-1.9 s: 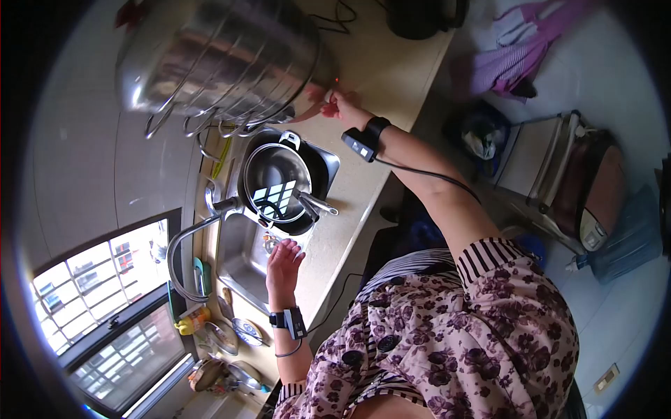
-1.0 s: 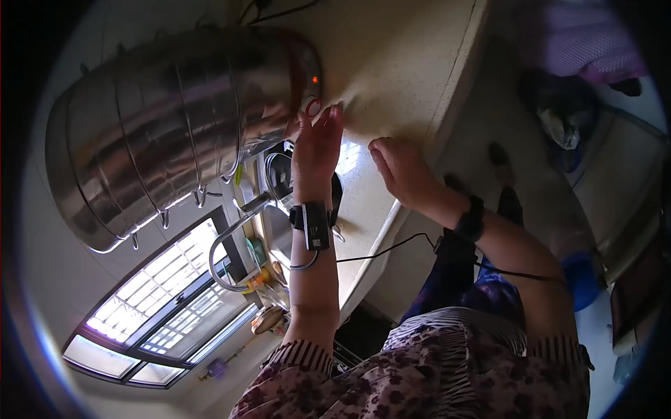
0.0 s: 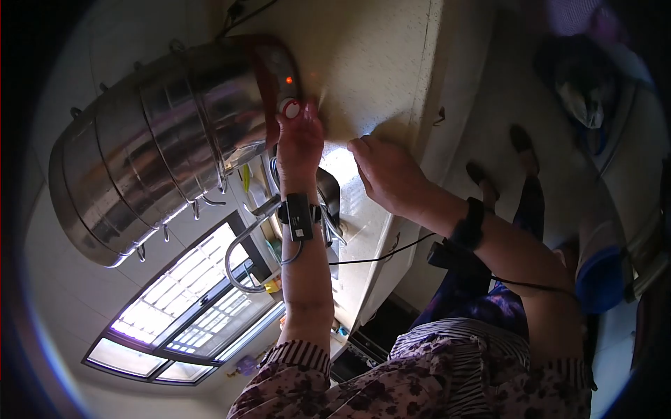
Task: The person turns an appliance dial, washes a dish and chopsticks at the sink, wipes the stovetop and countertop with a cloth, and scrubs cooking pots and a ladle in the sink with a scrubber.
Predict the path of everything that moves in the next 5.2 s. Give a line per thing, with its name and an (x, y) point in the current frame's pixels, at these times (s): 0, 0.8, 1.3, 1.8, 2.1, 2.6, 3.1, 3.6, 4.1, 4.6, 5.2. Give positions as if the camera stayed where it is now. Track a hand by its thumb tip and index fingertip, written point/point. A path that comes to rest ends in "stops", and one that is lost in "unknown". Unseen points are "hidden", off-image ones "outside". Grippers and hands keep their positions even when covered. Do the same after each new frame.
left hand: (274, 118)/(291, 106) (277, 115)/(289, 104) (277, 112)/(289, 105) (276, 115)/(294, 105) (276, 118)/(293, 106) (280, 121)/(289, 112) (329, 283)/(342, 286) (329, 326)/(336, 332) (335, 330)/(339, 328) (341, 331)/(344, 331) (337, 323)/(339, 323)

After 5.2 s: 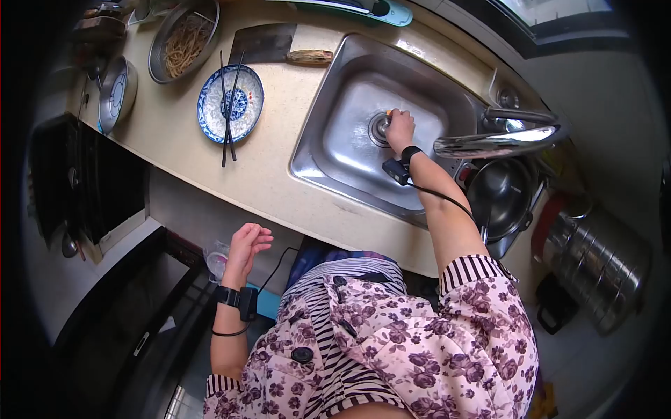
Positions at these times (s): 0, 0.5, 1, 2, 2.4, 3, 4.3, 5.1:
round metal sink stopper: (384, 128) (425, 120) (403, 120) (405, 140) (398, 146) (377, 161) stops
blue and white patterned dish: (231, 104) (231, 104) (231, 104) (231, 104) (231, 104) (251, 131) (401, 176) (377, 158)
pair of black chopsticks: (228, 109) (228, 109) (228, 109) (228, 109) (228, 109) (254, 157) hidden (498, 194)
chrome faucet lever: (511, 125) (511, 125) (511, 125) (511, 125) (511, 125) (511, 125) (539, 188) (510, 187)
left hand: (257, 224)/(262, 229) (261, 225)/(267, 230) (265, 237)/(271, 242) (270, 255)/(271, 252) (226, 206)/(214, 203) (228, 167)/(230, 150) (369, 194)/(373, 178) (359, 172)/(362, 168)
right hand: (391, 126)/(393, 115) (428, 123)/(434, 121) (411, 121)/(413, 115) (411, 137)/(418, 139) (384, 137)/(385, 131) (233, 168)/(250, 163) (555, 182)/(543, 189) (548, 185)/(537, 182)

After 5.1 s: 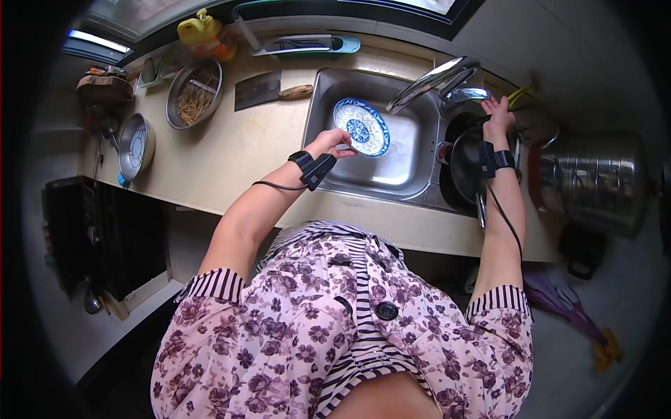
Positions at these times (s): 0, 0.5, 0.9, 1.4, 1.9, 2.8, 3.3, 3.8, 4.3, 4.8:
blue and white patterned dish: (361, 127) (360, 131) (363, 131) (375, 137) (371, 138) (366, 132) (369, 129) (378, 152) (367, 147) (293, 142)
pair of black chopsticks: (472, 128) (484, 176) (436, 215) (402, 148) (405, 157) (381, 158) (439, 161) (432, 149) (431, 149) (408, 191)
lime green dish brush: (514, 97) (502, 125) (422, 159) (385, 135) (396, 149) (372, 147) (431, 159) (413, 153) (412, 160) (387, 154)
left hand: (349, 139)/(351, 136) (355, 138)/(358, 140) (355, 140)/(358, 141) (354, 149)/(359, 149) (352, 149)/(357, 151) (349, 145)/(352, 142) (351, 128)/(356, 121) (368, 141)/(376, 134) (351, 137)/(357, 129) (278, 158)/(277, 150)
right hand: (504, 96)/(497, 102) (484, 161)/(478, 150) (428, 199)/(429, 194) (400, 162)/(404, 159) (408, 176)/(413, 166) (390, 173)/(393, 162) (440, 183)/(444, 182) (428, 176)/(430, 174) (424, 176)/(427, 176) (406, 160)/(399, 168)

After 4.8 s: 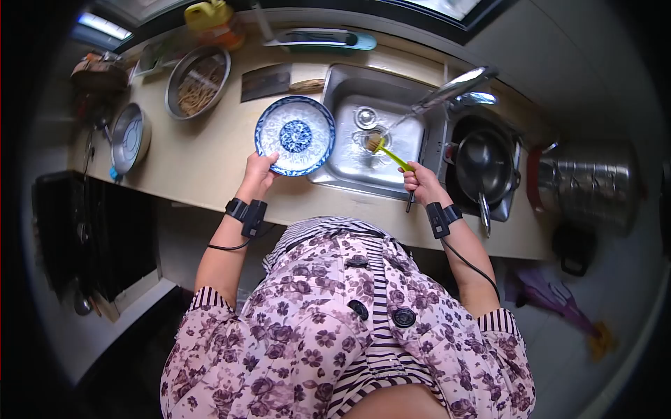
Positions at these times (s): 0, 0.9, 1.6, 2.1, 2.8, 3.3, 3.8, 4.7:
blue and white patterned dish: (295, 135) (216, 162) stops
pair of black chopsticks: (411, 193) (389, 156) (388, 140) (372, 159) (386, 147) (379, 125) (375, 145) (346, 151)
lime green dish brush: (390, 154) (377, 146) (374, 135) (378, 165) (407, 161) (417, 134) (405, 136) (407, 131)
left hand: (277, 154)/(276, 145) (262, 171)/(272, 179) (385, 153)/(377, 154) (376, 151)/(377, 156) (374, 136)/(378, 136) (387, 140)/(389, 137) (354, 161)/(360, 167) (346, 163)/(343, 167)
right hand: (409, 162)/(402, 170) (380, 150)/(379, 153) (368, 153)/(363, 154) (377, 158)/(367, 161) (422, 152)/(402, 166) (408, 140)/(407, 151) (412, 152)/(412, 157) (410, 149)/(406, 156)

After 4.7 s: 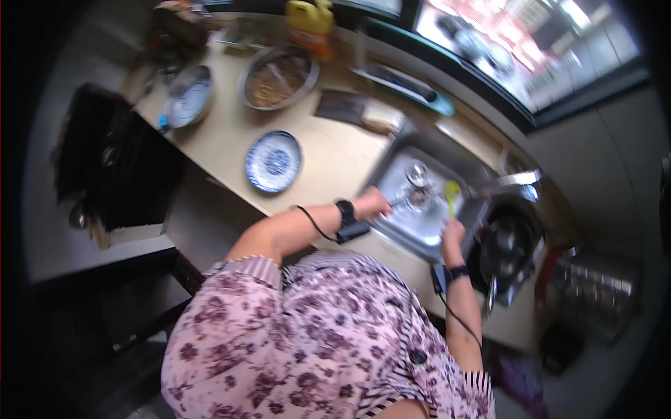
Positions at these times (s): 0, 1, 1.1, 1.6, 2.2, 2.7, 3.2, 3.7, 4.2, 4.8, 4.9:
pair of black chopsticks: (396, 200) hidden hidden (443, 194) (440, 192) (441, 195) (442, 196) (441, 192) (478, 223) (484, 255) (482, 255)
lime green dish brush: (452, 200) (433, 171) (446, 181) (491, 234) (573, 229) (562, 203) (569, 207) stops
chrome faucet lever: (524, 192) (524, 192) (524, 192) (524, 192) (524, 192) (524, 192) (528, 198) (540, 205) stops
left hand: (393, 210)/(389, 213) (444, 202)/(445, 199) (442, 196)/(442, 194) (451, 199)/(444, 196) (441, 194)/(440, 191) (441, 198)/(441, 194) (445, 200)/(445, 197) (440, 195)/(441, 192) (483, 223)/(484, 221) (522, 244)/(517, 243) (517, 243)/(512, 244)
right hand: (449, 217)/(443, 222) (430, 196)/(435, 191) (431, 202)/(434, 200) (459, 247)/(458, 251) (551, 217)/(549, 215) (553, 194)/(562, 196) (525, 204)/(535, 195) (469, 213)/(475, 200) (485, 244)/(491, 237) (534, 237)/(550, 231) (527, 242)/(541, 231)

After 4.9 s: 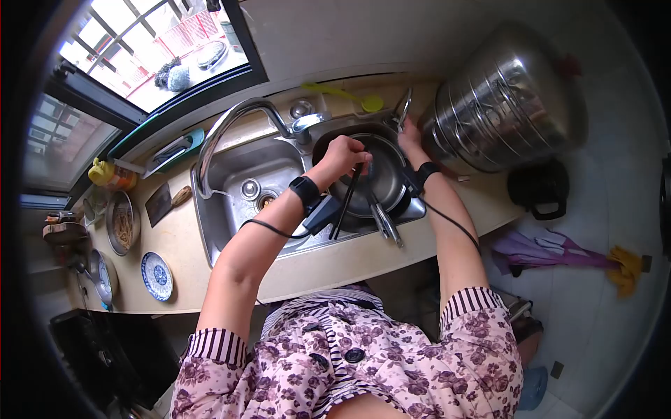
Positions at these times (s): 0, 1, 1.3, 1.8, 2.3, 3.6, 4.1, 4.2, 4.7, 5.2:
blue and white patterned dish: (157, 277) (157, 277) (157, 277) (157, 277) (155, 277) (357, 166) (361, 161) (367, 161) (356, 169) (338, 182)
pair of black chopsticks: (347, 197) (367, 164) (356, 168) (396, 148) (404, 151) (437, 196) (437, 200) (439, 201) (442, 201) (364, 198)
left hand: (369, 156)/(366, 161) (377, 156)/(378, 154) (335, 162)/(331, 153) (172, 265)/(189, 266) (166, 284)/(169, 276) (338, 183)/(339, 176) (335, 161)/(343, 149) (344, 158)/(354, 146) (333, 165)/(339, 157) (329, 174)/(331, 168)
right hand: (400, 132)/(405, 113) (356, 177)/(355, 175) (361, 163)/(357, 162) (391, 144)/(389, 143) (401, 149)/(399, 150) (429, 188)/(425, 188) (432, 194)/(428, 192) (433, 195)/(428, 194) (432, 195)/(427, 195) (359, 190)/(367, 198)

